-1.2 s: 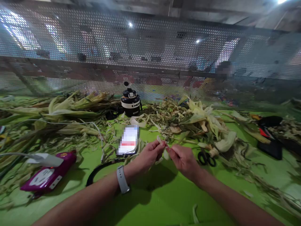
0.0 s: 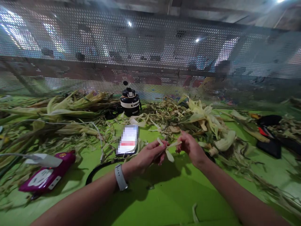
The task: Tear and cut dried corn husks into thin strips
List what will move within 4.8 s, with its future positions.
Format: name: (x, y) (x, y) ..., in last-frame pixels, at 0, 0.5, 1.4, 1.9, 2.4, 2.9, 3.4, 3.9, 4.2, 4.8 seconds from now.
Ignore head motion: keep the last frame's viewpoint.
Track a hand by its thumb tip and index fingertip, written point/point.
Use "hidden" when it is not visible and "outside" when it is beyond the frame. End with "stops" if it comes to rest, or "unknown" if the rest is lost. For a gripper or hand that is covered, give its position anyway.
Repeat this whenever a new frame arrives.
small knotted corn husk strip: (167, 149) (166, 149) (172, 156) (175, 161) (172, 150) (172, 154) (165, 153) (166, 156) (159, 145) (165, 155)
left hand: (167, 144)/(167, 151) (165, 142)/(163, 148) (170, 152)/(176, 149) (174, 160)/(177, 162) (171, 153)/(173, 144) (174, 155)/(172, 153) (166, 152)/(164, 152) (166, 155)/(166, 155) (157, 144)/(158, 144) (164, 155)/(162, 153)
right hand: (180, 131)/(177, 147) (169, 145)/(175, 156) (171, 146)/(167, 146) (168, 148)/(166, 150) (168, 142)/(170, 144) (165, 146)/(169, 147) (162, 151)/(166, 149) (170, 143)/(170, 147) (180, 132)/(178, 136) (172, 142)/(172, 145)

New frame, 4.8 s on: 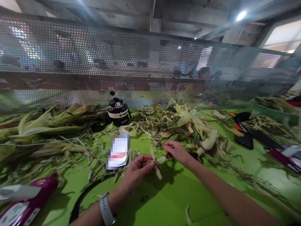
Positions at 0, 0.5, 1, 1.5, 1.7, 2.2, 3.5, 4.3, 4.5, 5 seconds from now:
small knotted corn husk strip: (156, 163) (157, 159) (161, 166) (159, 163) (160, 169) stops
long pale green husk leaf: hidden hidden hidden hidden hidden hidden (161, 157) (160, 148) (160, 149) (162, 147)
whole corn husk with stem: (209, 141) (209, 141) (209, 141) (211, 137) (204, 140) (202, 144) (211, 148) stops
left hand: (156, 162)/(154, 161) (157, 162)/(158, 159) (160, 169)/(161, 168) (156, 165)/(156, 162) (153, 162)/(151, 152) (159, 156)/(158, 145) unknown
right hand: (163, 147)/(163, 150) (162, 156)/(158, 159) (176, 142)/(175, 144) (190, 143)/(192, 146) (197, 130)/(199, 134) (200, 127)/(201, 121) (168, 163)/(161, 166) (170, 163)/(166, 155) (168, 159)/(167, 153) (171, 162)/(169, 155)

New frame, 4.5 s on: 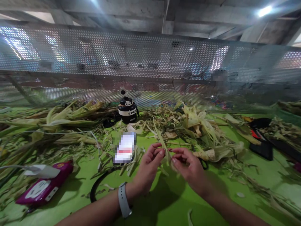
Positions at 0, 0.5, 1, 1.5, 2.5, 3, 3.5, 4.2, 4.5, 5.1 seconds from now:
black-handled scissors: (202, 163) (202, 163) (202, 163) (188, 165) (192, 164) (197, 169) (199, 170) (187, 168) (188, 169) (192, 162)
long pale green husk leaf: (165, 148) (167, 147) (165, 155) (154, 153) (156, 152) (156, 152) (156, 151) (156, 154) (155, 154) (155, 152)
whole corn husk with stem: (219, 152) (219, 152) (222, 152) (228, 156) stops
left hand: (165, 151)/(163, 146) (170, 157)/(165, 144) (163, 152)/(162, 148) (163, 151)/(159, 151) (163, 150)/(159, 150) (163, 150)/(159, 151) (163, 149)/(158, 150) (165, 152)/(161, 153) (165, 152)/(161, 153) (167, 150)/(161, 150)
right hand: (172, 159)/(171, 153) (175, 162)/(174, 155) (195, 157)/(200, 166) (194, 167)/(191, 165) (202, 175)/(205, 175) (214, 179)/(207, 174) (197, 176)/(202, 174) (182, 176)/(190, 173) (183, 175)/(191, 173) (185, 164)/(193, 166)

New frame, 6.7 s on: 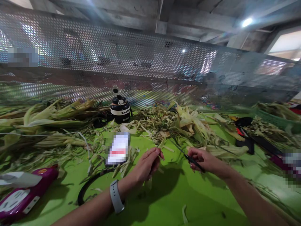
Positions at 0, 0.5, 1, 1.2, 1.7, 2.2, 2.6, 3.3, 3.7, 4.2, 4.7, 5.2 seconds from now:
long pale green husk leaf: (159, 149) (160, 150) (158, 151) (157, 151) (155, 153) (155, 153) (157, 149) (161, 149) (159, 148) (160, 147) (165, 154) (166, 152)
left hand: (161, 149)/(163, 159) (162, 151)/(164, 161) (165, 154)/(165, 160) (165, 154)/(166, 155) (156, 147)/(165, 143) (157, 149)/(163, 145) (163, 151)/(164, 148) (156, 146)/(150, 141) (161, 151)/(159, 140) (160, 148)/(155, 146) (167, 158)/(160, 150) (168, 158)/(167, 160)
right hand: (186, 168)/(190, 162) (184, 169)/(189, 163) (182, 161)/(190, 159) (184, 158)/(190, 157) (167, 163)/(167, 152) (163, 155)/(158, 149) (163, 153)/(161, 153) (163, 150)/(164, 148) (158, 156)/(162, 151) (163, 152)/(167, 149) (163, 146)/(162, 147) (165, 142)/(166, 149)

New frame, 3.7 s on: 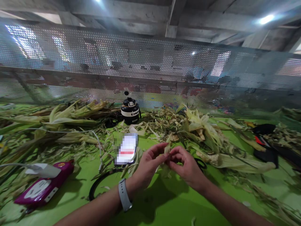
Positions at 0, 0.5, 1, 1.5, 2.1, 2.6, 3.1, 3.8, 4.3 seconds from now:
long pale green husk leaf: (167, 153) (168, 151) (174, 159) (174, 157) (176, 161) (182, 157) (183, 172) (167, 182) (161, 177)
left hand: (170, 155)/(167, 144) (168, 152)/(163, 149) (176, 163)/(168, 154) (177, 163)/(175, 165) (180, 169)/(171, 166) (181, 177)/(174, 174) (183, 187)/(182, 166) (176, 160)/(175, 165) (173, 157)/(172, 162)
right hand: (166, 161)/(170, 156) (171, 156)/(175, 154) (172, 151)/(171, 152) (174, 147)/(175, 153) (175, 146)/(179, 154) (186, 135)/(190, 143) (180, 145)/(183, 152) (173, 151)/(174, 155) (171, 152)/(173, 156)

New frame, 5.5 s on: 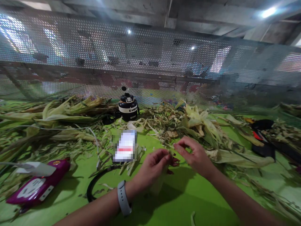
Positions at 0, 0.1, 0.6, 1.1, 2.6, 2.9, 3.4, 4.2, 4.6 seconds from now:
long pale green husk leaf: (159, 179) (160, 180) (167, 165) (169, 165) (162, 147) (166, 145) (162, 147) (165, 151) (164, 149)
left hand: (173, 156)/(172, 158) (175, 157)/(172, 159) (176, 156)/(173, 161) (175, 157)/(173, 163) (166, 148)/(166, 148) (168, 151)/(162, 145) (163, 148)/(158, 147) (165, 149)/(163, 138) (165, 149)/(163, 137)
right hand: (175, 147)/(174, 150) (173, 147)/(177, 155) (172, 149)/(179, 160) (175, 148)/(179, 158) (167, 156)/(168, 163) (169, 162)/(170, 168) (169, 159)/(169, 165) (167, 159)/(165, 149) (168, 156)/(169, 155)

